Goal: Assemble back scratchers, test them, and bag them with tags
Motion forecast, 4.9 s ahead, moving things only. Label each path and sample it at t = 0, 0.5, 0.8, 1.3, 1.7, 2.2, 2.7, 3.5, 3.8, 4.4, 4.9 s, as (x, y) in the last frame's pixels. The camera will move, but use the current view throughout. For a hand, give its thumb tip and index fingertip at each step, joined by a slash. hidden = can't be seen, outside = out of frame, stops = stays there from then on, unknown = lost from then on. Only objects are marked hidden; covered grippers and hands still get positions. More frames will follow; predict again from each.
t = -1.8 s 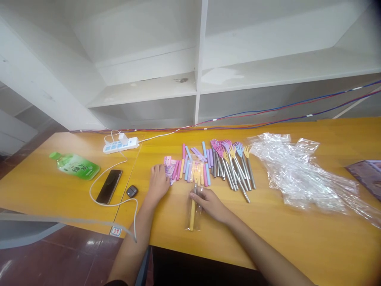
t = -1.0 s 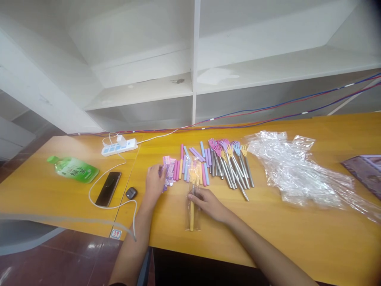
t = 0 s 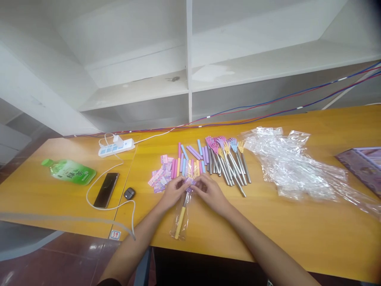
yellow back scratcher in clear bag: (183, 207) (179, 211) (175, 213) stops
small pink-purple paper tag: (190, 184) (197, 176) (196, 177) (203, 173) (204, 173) (202, 172) (198, 176) (198, 176) (197, 177) (195, 179) (191, 179)
left hand: (190, 181)/(189, 185) (190, 187)/(189, 171) (187, 191)/(191, 171) (188, 195)/(192, 172) (187, 197)/(193, 173) (188, 197)/(194, 173) (191, 195)/(191, 171) (194, 196)/(192, 171) (193, 197)/(191, 170) (192, 197)/(190, 170) (190, 195)/(188, 168)
right hand: (192, 184)/(195, 185) (200, 178)/(202, 178) (200, 179)/(198, 177) (204, 175)/(208, 167) (205, 173)/(211, 176) (203, 176)/(206, 171) (202, 176)/(200, 170) (203, 176)/(198, 169) (202, 177)/(201, 171) (202, 178)/(196, 173) (201, 180)/(194, 177)

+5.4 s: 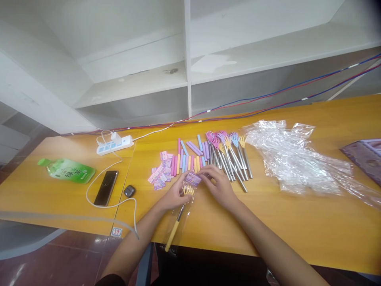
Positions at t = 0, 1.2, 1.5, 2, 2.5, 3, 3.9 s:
right hand: (203, 174)/(196, 175) (211, 173)/(205, 177) (209, 171)/(208, 166) (200, 180)/(195, 178) (200, 175)/(204, 173) (195, 177)/(201, 182) (199, 176)/(196, 175)

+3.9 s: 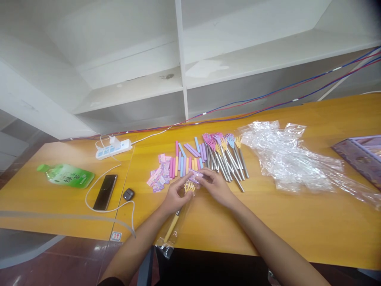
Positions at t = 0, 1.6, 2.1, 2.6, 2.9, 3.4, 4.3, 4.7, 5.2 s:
yellow back scratcher in clear bag: (178, 212) (231, 196) (307, 186) outside stops
small pink-purple paper tag: (196, 177) (210, 160) hidden hidden hidden hidden hidden hidden hidden
telescopic back scratcher with yellow claw: (242, 158) (242, 158) (242, 158) (242, 158) (242, 158) (238, 164) (195, 167) (195, 169) (188, 175)
yellow handle grip: (195, 164) (195, 164) (195, 164) (195, 164) (195, 164) (195, 164) (195, 164) (195, 164) (179, 174)
left hand: (192, 191)/(192, 172) (187, 182)/(180, 165) (188, 184)/(189, 171) (186, 188)/(193, 185) (184, 188)/(191, 188) (185, 188)/(192, 189) (187, 182)/(190, 178) (187, 183)/(191, 181) (183, 178)/(185, 174)
right hand: (196, 177)/(194, 177) (235, 207)/(234, 204) unknown

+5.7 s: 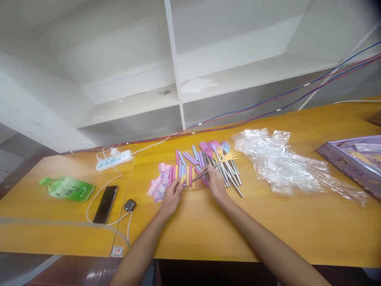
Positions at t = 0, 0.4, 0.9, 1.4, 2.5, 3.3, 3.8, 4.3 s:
telescopic back scratcher with yellow claw: (213, 167) (213, 168) (214, 170) (209, 175) (209, 195) (199, 200) (197, 203) (193, 200)
yellow handle grip: (182, 181) (186, 185) (186, 186) (184, 194) (177, 201) (177, 204) (177, 206) (176, 200)
left hand: (182, 183)/(186, 185) (186, 186)/(190, 185) (185, 186)/(189, 187) (188, 191)/(194, 195) (175, 189)/(181, 192) (176, 192)/(182, 203) (177, 196)/(184, 207) (170, 183)/(179, 193)
right hand: (209, 165)/(202, 174) (210, 164)/(204, 172) (207, 168)/(202, 176) (205, 174)/(202, 181) (234, 181)/(230, 185) (218, 188)/(216, 194) (215, 190)/(215, 198) (204, 199)/(209, 202)

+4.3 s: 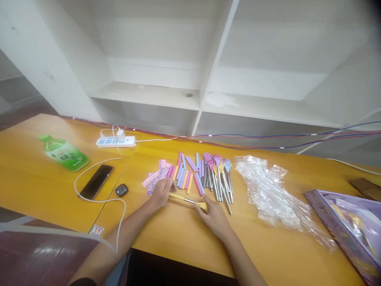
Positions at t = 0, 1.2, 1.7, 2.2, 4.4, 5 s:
telescopic back scratcher with yellow claw: (190, 201) (209, 210) (227, 223) (200, 216) (228, 238) (255, 255)
yellow handle grip: (176, 196) (124, 193) (134, 198) (176, 214) (138, 209) (156, 217)
left hand: (172, 179)/(177, 191) (135, 193)/(138, 198) (133, 193)/(128, 198) (178, 217)/(168, 218) (142, 204)/(137, 209) (148, 218)/(152, 219)

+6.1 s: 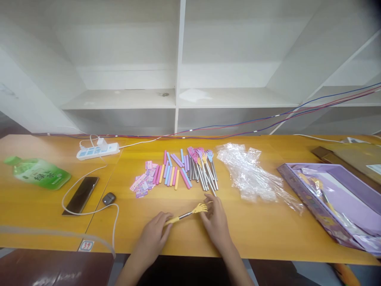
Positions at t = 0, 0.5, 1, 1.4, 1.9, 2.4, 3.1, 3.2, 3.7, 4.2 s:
telescopic back scratcher with yellow claw: (187, 214) (183, 209) (183, 205) (184, 210) (183, 207) (177, 168) (179, 174) (181, 175) (186, 179) (211, 172)
yellow handle grip: (172, 221) (172, 221) (172, 219) (172, 222) (172, 219) (173, 187) hidden hidden hidden (205, 189)
clear plastic bag: hidden hidden (255, 176) (257, 178) (268, 155) (206, 172) (185, 176) (185, 171) (192, 178) (171, 201)
left hand: (170, 224)/(174, 219) (176, 221)/(179, 219) (174, 218)/(177, 216) (175, 221)/(179, 219) (174, 220)/(177, 214) (181, 188)/(185, 183) (181, 184)/(179, 187) (183, 187)/(181, 190) (186, 191)/(185, 193) (176, 196)/(173, 199)
right hand: (203, 210)/(203, 196) (207, 206)/(204, 197) (246, 172)/(253, 166) (254, 169)/(260, 170) (282, 160)/(280, 160) (211, 165)/(208, 164) (182, 178)/(179, 172) (182, 178)/(179, 175) (186, 175)/(183, 182) (207, 161)/(206, 161)

